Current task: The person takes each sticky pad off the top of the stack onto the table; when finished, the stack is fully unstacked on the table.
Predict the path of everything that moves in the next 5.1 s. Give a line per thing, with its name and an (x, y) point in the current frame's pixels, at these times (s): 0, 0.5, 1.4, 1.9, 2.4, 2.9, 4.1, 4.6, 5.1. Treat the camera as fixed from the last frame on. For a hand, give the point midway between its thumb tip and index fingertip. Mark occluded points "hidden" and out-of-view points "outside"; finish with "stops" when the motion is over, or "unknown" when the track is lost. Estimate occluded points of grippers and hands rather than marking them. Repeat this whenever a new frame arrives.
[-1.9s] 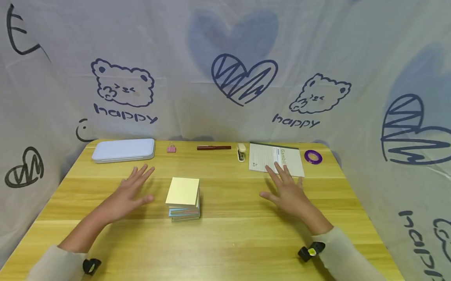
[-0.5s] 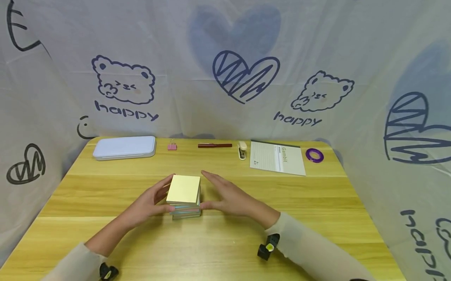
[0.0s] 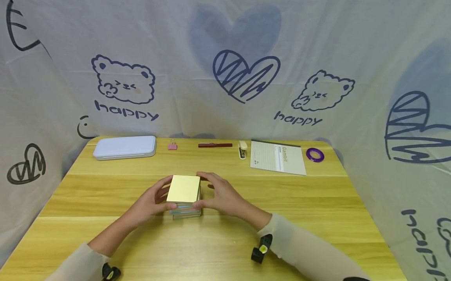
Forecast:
yellow sticky pad: (184, 189) (184, 189) (206, 178) (227, 172) (231, 179) stops
right hand: (195, 186) (194, 186) (215, 175) (234, 170) (236, 176) (237, 176) (197, 186) (192, 188) (193, 187)

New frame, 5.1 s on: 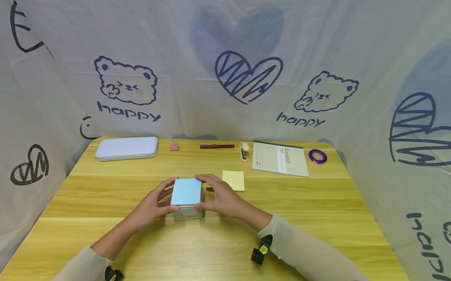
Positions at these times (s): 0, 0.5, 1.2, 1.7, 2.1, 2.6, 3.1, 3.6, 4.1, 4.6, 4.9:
blue sticky pad: (187, 191) (189, 190) (201, 191) (219, 192) (228, 201) (234, 209) (234, 215) stops
right hand: (194, 188) (197, 187) (207, 186) (224, 188) (233, 196) (237, 203) unknown

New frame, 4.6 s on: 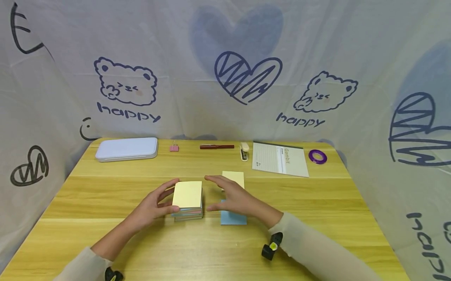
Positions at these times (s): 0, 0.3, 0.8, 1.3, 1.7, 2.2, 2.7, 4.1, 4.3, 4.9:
yellow sticky pad: (187, 194) (187, 194) (188, 194) (189, 194) (199, 191) (225, 186) (252, 185) (264, 184) stops
right hand: (205, 190) (197, 191) (194, 191) (196, 190) (205, 187) (230, 183) (255, 182) (263, 179) (257, 180) (232, 186)

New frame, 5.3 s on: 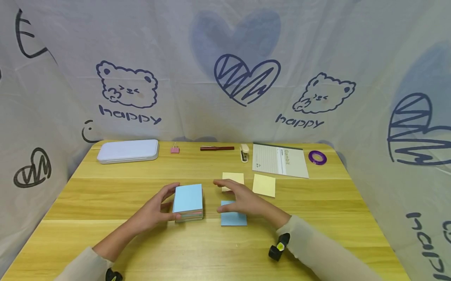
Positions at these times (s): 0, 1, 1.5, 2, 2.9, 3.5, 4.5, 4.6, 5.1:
blue sticky pad: (187, 197) (188, 198) (188, 199) (195, 198) (245, 204) (267, 214) stops
right hand: (214, 192) (196, 194) (196, 194) (204, 194) (251, 200) (269, 208) (255, 198) (249, 197) (220, 194)

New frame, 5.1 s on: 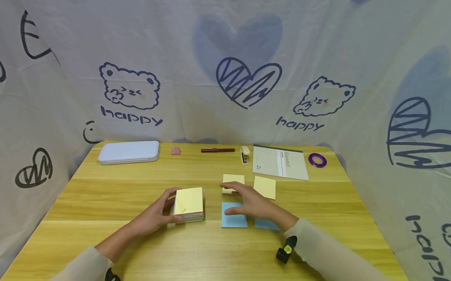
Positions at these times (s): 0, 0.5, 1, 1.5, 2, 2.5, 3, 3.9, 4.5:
creased yellow sticky pad: (189, 201) (189, 201) (189, 201) (196, 197) (230, 191) (269, 193) (294, 192) stops
right hand: (221, 195) (199, 196) (195, 196) (201, 193) (233, 189) (271, 190) (294, 190) (293, 186) (267, 187)

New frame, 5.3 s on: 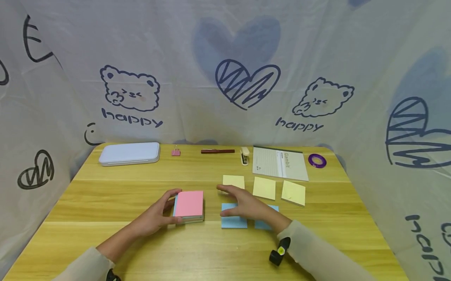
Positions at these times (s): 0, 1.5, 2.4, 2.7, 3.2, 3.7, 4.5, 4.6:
pink sticky pad: (190, 204) (192, 202) (221, 204) (239, 206) (280, 213) (298, 220) (293, 216) (293, 216)
right hand: (218, 196) (202, 196) (229, 200) (246, 202) (285, 210) (300, 217) (280, 207) (273, 204)

